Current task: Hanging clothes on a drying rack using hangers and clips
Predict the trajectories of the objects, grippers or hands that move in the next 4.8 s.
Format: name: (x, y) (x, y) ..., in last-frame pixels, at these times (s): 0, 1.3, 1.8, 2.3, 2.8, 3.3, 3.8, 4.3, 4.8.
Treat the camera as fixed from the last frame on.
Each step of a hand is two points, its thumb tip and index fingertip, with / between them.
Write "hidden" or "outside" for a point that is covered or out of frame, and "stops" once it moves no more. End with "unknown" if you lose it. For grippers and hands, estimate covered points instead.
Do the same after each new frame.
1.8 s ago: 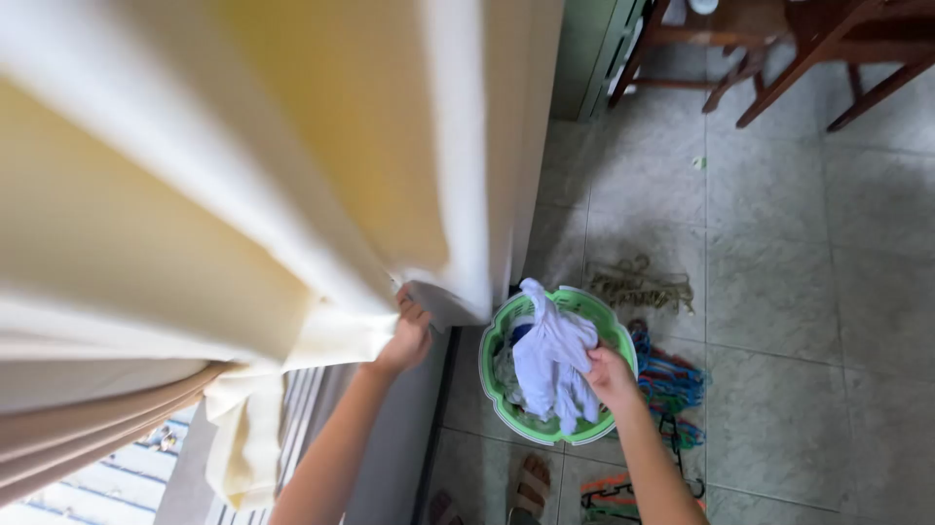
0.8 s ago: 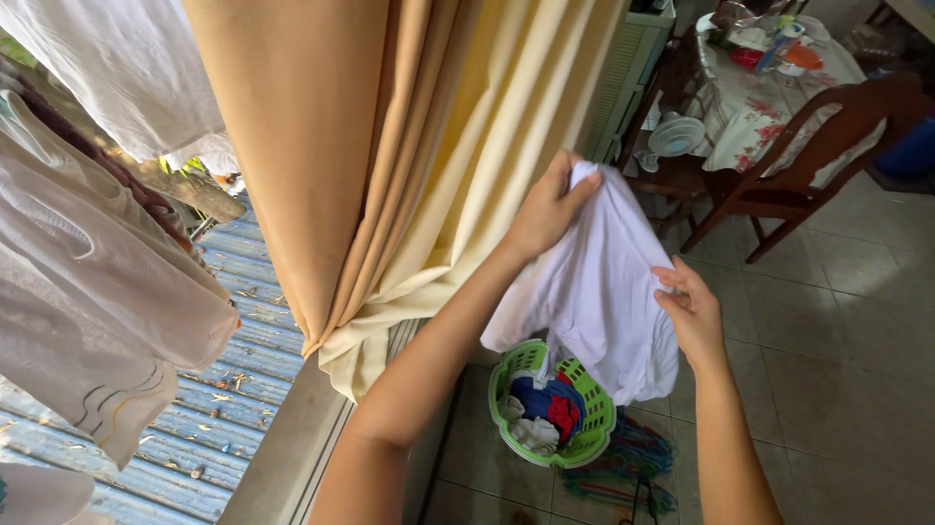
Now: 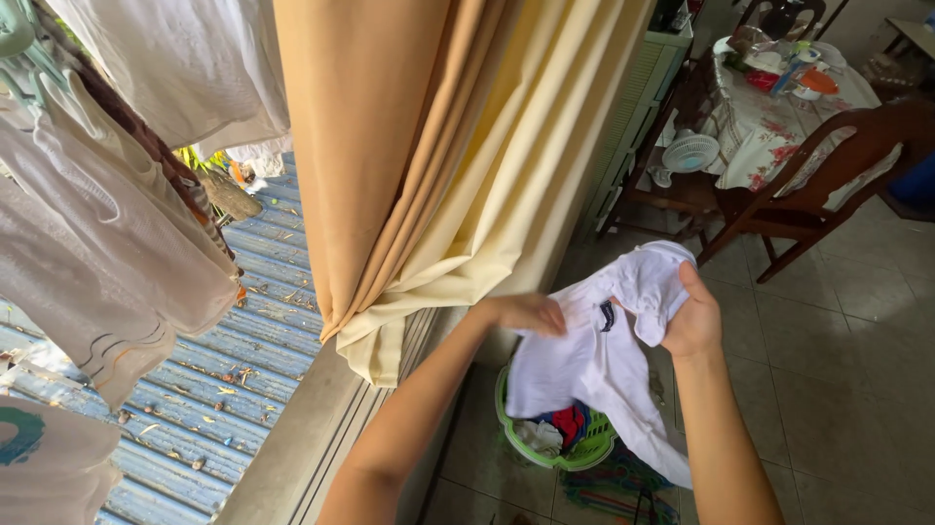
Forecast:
white T-shirt: (602, 350) (511, 378) (566, 360) (652, 390) (675, 388) (589, 405) (586, 402) (655, 384) (717, 387)
black plastic hanger: outside outside outside outside outside outside outside (757, 449) (769, 394)
left hand: (563, 334)/(566, 322) (567, 249)/(557, 223) (532, 305)/(550, 287) (611, 365)/(636, 329) (645, 373)/(659, 342) (576, 396)/(590, 377) (568, 399)/(589, 382) (641, 357)/(661, 340) (719, 370)/(749, 340)
right hand: (679, 256)/(648, 251) (578, 335)/(571, 349) (656, 350)/(659, 325) (740, 421)/(723, 404) outside outside outside (805, 479)/(800, 474) (812, 405)/(809, 389)

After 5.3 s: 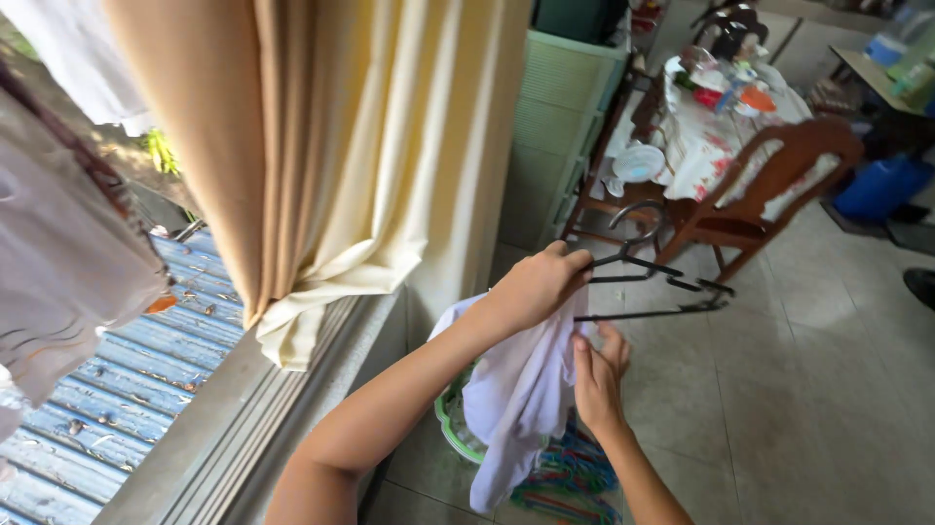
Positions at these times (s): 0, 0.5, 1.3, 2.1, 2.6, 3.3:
white T-shirt: (519, 386) (310, 322) (284, 260) (95, 230) outside (186, 61)
black plastic hanger: (631, 280) (374, 217) (358, 108) outside outside outside
left hand: (586, 278)/(586, 271) (243, 218)/(252, 225) (116, 139)/(149, 121) outside outside (81, 223)/(61, 196)
right hand: (580, 344)/(575, 344) (489, 267)/(469, 230) (339, 123)/(341, 118) (165, 41)/outside outside outside

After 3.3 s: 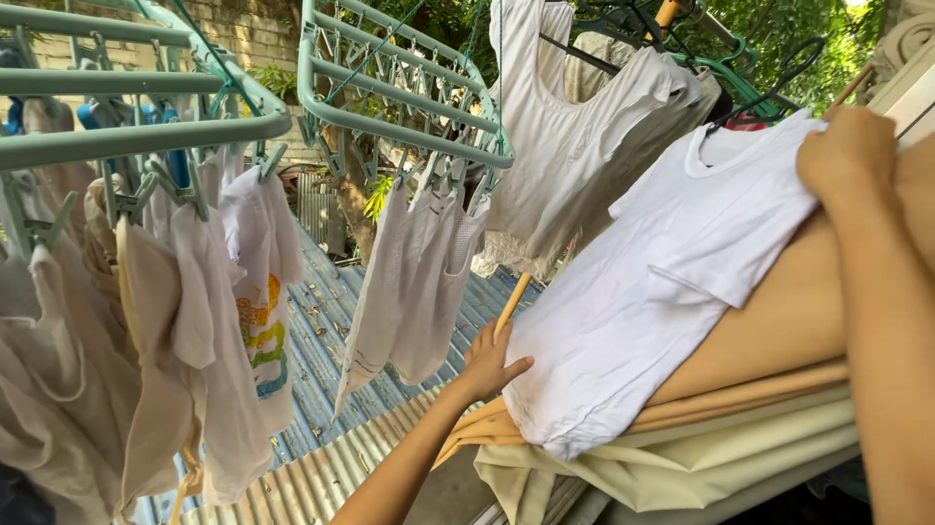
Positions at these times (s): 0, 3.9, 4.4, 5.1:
white T-shirt: (665, 277) (644, 163) (664, 160) hidden
black plastic hanger: (760, 105) (644, 29) hidden hidden
right hand: (825, 134)/(830, 119) (669, 79)/(675, 70) (667, 80)/(720, 59) (670, 514)/(666, 450)

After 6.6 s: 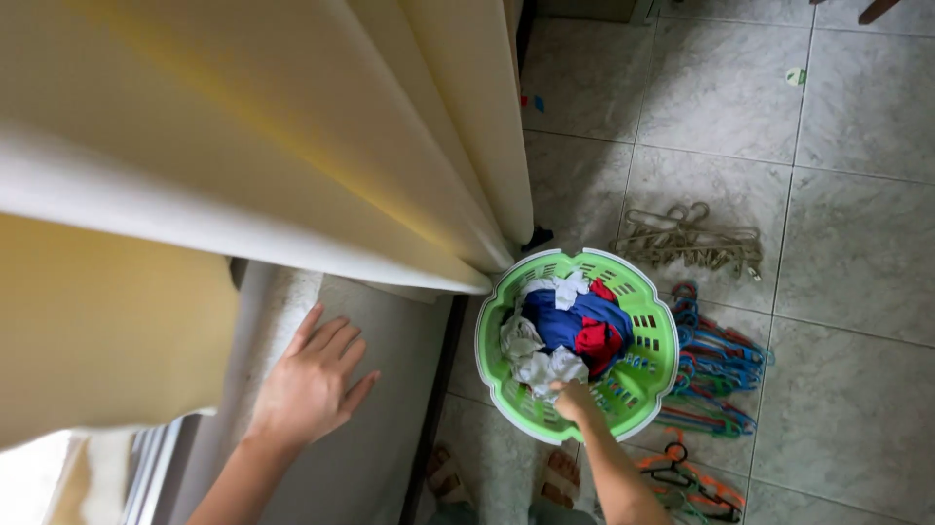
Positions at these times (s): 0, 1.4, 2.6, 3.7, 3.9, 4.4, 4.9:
left hand: (377, 373)/(358, 356) (485, 455)/(599, 492) unknown

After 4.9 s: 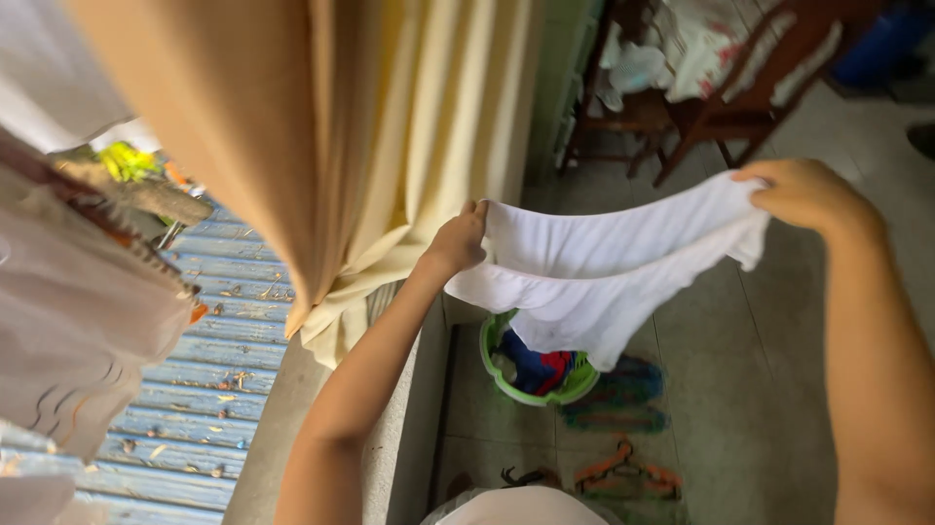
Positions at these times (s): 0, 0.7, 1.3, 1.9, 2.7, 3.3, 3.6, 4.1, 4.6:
white scoop-neck top: (599, 277) (595, 322) (559, 346) (550, 339) (604, 285) (631, 287) (613, 302) (579, 312) (492, 317)
blue plastic hanger: hidden hidden (638, 393) (632, 380) (766, 271) (779, 241) (769, 220) (745, 178) (643, 195)
left hand: (470, 250)/(484, 211) (559, 320)/(570, 291) (535, 354)/(539, 327) (525, 348)/(534, 322) (576, 274)/(590, 254) (638, 237)/(646, 223) (630, 232)/(644, 220) (619, 185)/(613, 187) (487, 201)/(482, 205)
right hand: (769, 199)/(733, 177) (702, 367)/(699, 364) (634, 407)/(631, 398) (633, 385)/(628, 377) (799, 260)/(793, 257) (799, 215)/(781, 208) (818, 182)/(809, 175) (611, 262)/(603, 270) (572, 317)/(570, 318)

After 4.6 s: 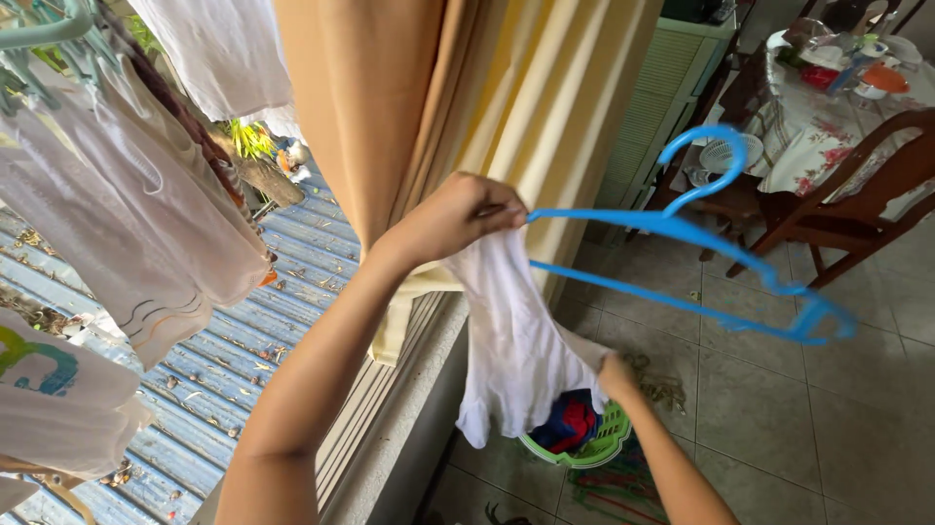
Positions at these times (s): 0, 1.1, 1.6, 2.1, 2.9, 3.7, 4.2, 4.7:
white scoop-neck top: (514, 343) (489, 351) (473, 354) (380, 320) (259, 124) outside outside outside
blue plastic hanger: (672, 251) (486, 247) (435, 218) (219, 78) outside outside outside outside
left hand: (526, 221)/(522, 224) (387, 240)/(388, 248) (322, 222)/(325, 231) (69, 93)/(91, 107) (192, 179)/(167, 154) (204, 178)/(192, 166) (194, 186)/(190, 176) (203, 203)/(205, 190)
right hand: (597, 373)/(595, 374) (641, 248)/(629, 223) (597, 237)/(589, 212) (480, 107)/(476, 89) outside outside outside outside

